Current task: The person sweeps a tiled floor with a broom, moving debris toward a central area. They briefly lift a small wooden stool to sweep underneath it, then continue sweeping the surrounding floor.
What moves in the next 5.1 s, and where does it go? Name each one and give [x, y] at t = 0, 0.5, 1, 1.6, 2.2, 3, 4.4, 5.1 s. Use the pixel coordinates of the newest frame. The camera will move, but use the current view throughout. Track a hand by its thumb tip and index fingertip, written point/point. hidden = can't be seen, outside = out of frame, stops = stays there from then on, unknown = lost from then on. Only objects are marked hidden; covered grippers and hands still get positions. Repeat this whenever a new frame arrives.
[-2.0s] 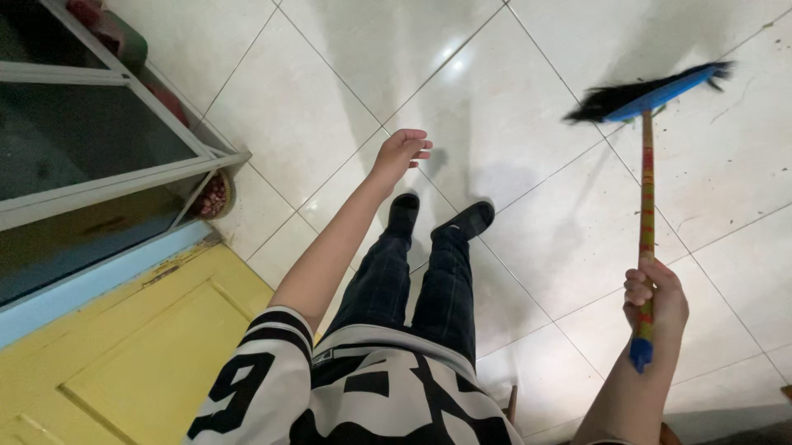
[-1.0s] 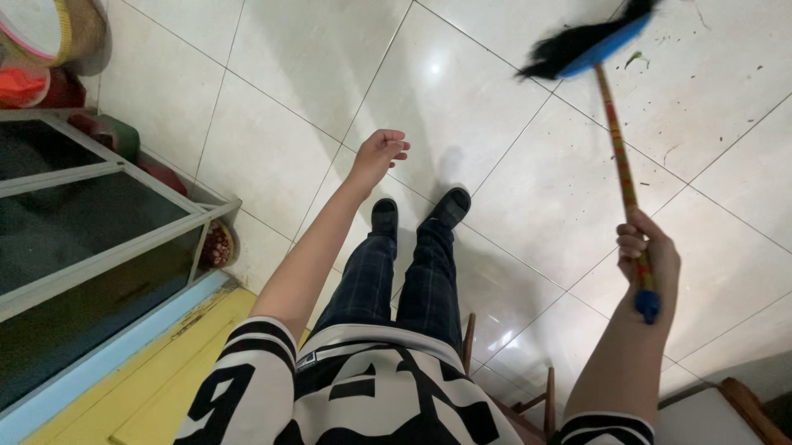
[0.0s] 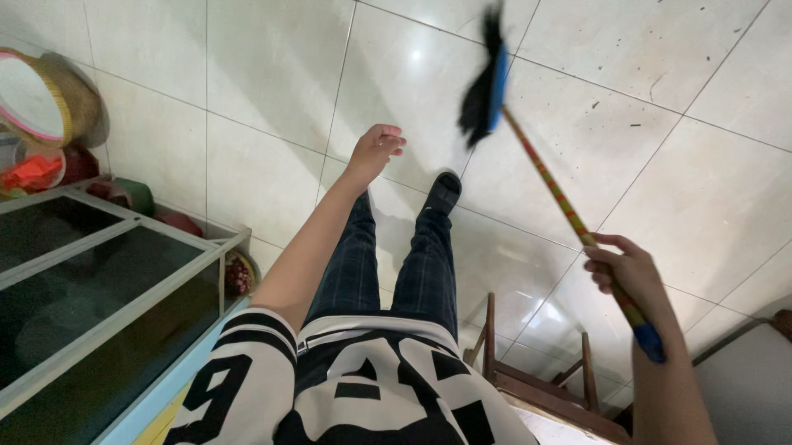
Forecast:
broom with blue head and red-yellow handle: [544, 173] [560, 125] [494, 52] outside outside outside outside outside
left hand: [396, 141]/[399, 133] [386, 92]/[390, 86] outside outside outside outside outside outside
right hand: [588, 250]/[586, 242] [584, 235]/[581, 218] [517, 138]/[520, 130] [554, 121]/[554, 111] [737, 71]/[730, 72] outside outside outside

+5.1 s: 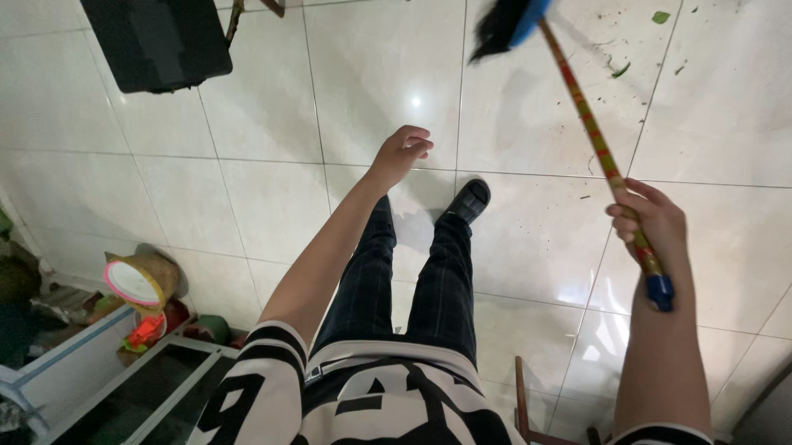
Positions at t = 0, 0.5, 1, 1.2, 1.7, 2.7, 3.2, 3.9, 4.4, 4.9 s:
broom with blue head and red-yellow handle: [588, 121] [684, 181] [531, 136] [651, 143] [734, 194] [726, 193] [500, 215] [679, 256] [594, 253] [478, 374]
left hand: [428, 143]/[427, 133] [444, 148]/[445, 139] [437, 150]/[437, 140] [445, 151]/[443, 141] [471, 150]/[471, 141] [468, 150]/[464, 140] [462, 160]/[463, 151] [460, 173]/[461, 163] [473, 175]/[478, 160] [478, 215]/[486, 202]
right hand: [620, 193]/[624, 180] [671, 293]/[672, 272] [555, 207]/[559, 194] [664, 209]/[659, 194] [727, 248]/[725, 230] [714, 274]/[723, 262] [536, 311]/[532, 296] [662, 325]/[668, 316] [504, 382]/[509, 372] outside

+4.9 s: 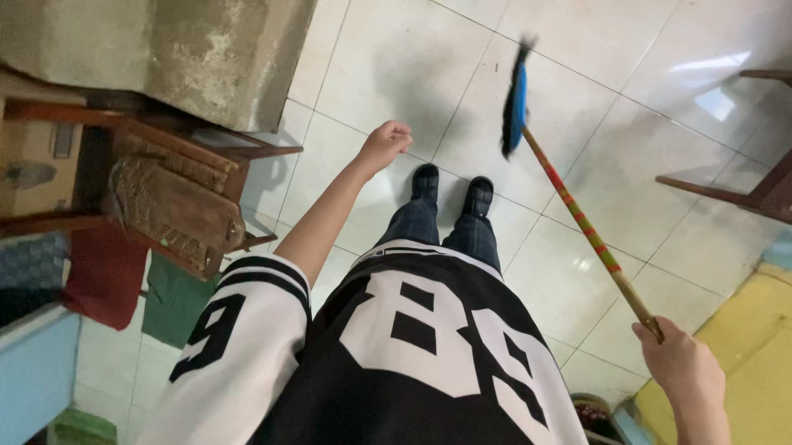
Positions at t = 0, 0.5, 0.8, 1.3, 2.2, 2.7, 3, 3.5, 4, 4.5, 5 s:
broom with blue head and red-yellow handle: [564, 195] [523, 182] [502, 87] [604, 302] [623, 119] [687, 280] [660, 157] [767, 84] [789, 177] [743, 4] outside
left hand: [410, 139]/[410, 132] [421, 148]/[418, 142] [423, 137]/[421, 131] [487, 139]/[485, 133] [554, 140]/[548, 132] [597, 128]/[591, 121] [595, 87]/[588, 82] [683, 12]/[674, 8] [689, 8]/[674, 5] [692, 33]/[676, 30] [641, 10]/[630, 8]
right hand: [639, 328]/[652, 328] [526, 241]/[527, 252] [518, 181]/[519, 178] [634, 415]/[645, 433] [645, 251]/[640, 246] [688, 336]/[691, 347] [626, 220]/[628, 222] [753, 214]/[753, 208] [742, 208]/[744, 214] [751, 110]/[742, 106] outside

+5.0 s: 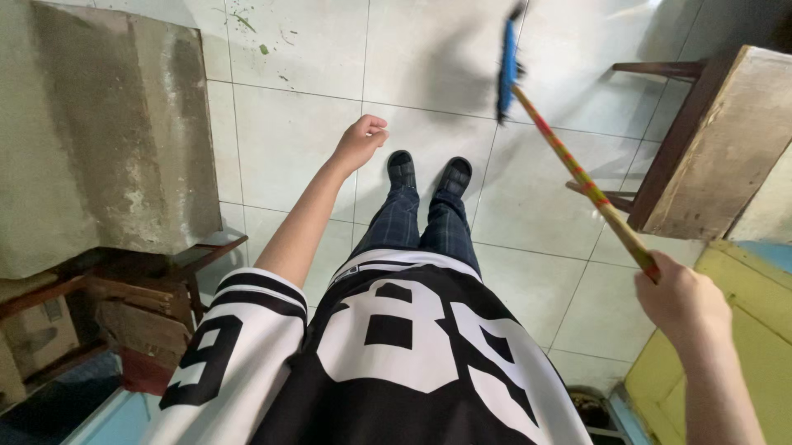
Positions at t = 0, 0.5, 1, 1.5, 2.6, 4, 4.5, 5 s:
broom with blue head and red-yellow handle: [563, 155] [457, 154] [451, 73] [732, 32] [696, 6] outside outside outside
left hand: [385, 136]/[384, 127] [354, 131]/[354, 123] [351, 108]/[350, 101] [475, 44]/[472, 39] [515, 33]/[511, 30] [514, 10]/[507, 9] [486, 28]/[480, 26] [487, 21]/[482, 19]
right hand: [642, 277]/[650, 272] [483, 236]/[487, 231] [535, 188]/[521, 198] [662, 141]/[671, 147] [641, 82]/[664, 73] [789, 92]/[776, 99] [575, 65]/[593, 56] [572, 24]/[567, 17]

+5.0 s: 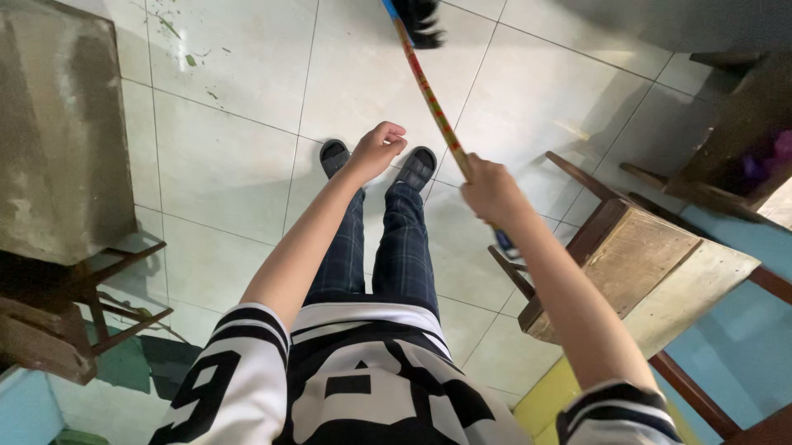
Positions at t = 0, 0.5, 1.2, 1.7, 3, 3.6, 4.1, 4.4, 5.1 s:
broom with blue head and red-yellow handle: [432, 101] [558, 189] [273, 110] [407, 192] [520, 121] [396, 31] outside outside [453, 16]
left hand: [403, 141]/[402, 132] [337, 145]/[336, 136] [252, 159]/[255, 150] [220, 159]/[224, 150] [282, 104]/[285, 97] [296, 82]/[298, 77] [284, 62]/[286, 62] [280, 58]/[281, 58] [308, 67]/[310, 64]
right hand: [469, 188]/[470, 172] [558, 257]/[561, 261] [313, 168]/[318, 170] [415, 240]/[420, 251] [509, 179]/[523, 174] [472, 144]/[474, 112] [468, 61]/[487, 26] [441, 15]/outside [538, 142]/[543, 103]

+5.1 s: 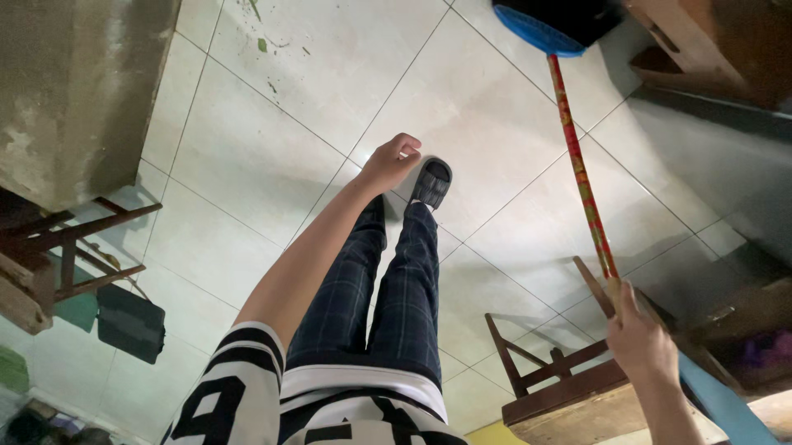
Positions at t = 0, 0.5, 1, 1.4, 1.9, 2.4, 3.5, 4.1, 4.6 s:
broom with blue head and red-yellow handle: [575, 155] [603, 150] [580, 233] [577, 211] [359, 119] [468, 171] outside outside outside
left hand: [418, 154]/[417, 145] [406, 164]/[404, 153] [407, 176]/[406, 163] [381, 174]/[380, 160] [316, 156]/[319, 147] [248, 112]/[253, 102] [207, 67]/[214, 61] [256, 30]/[261, 27] [247, 46]/[253, 43]
right hand: [616, 319]/[631, 281] [570, 249]/[597, 218] [610, 382]/[612, 336] [572, 268]/[569, 273] [385, 194]/[389, 193] [501, 295]/[506, 302] [390, 13]/outside outside [500, 65]/[519, 48]

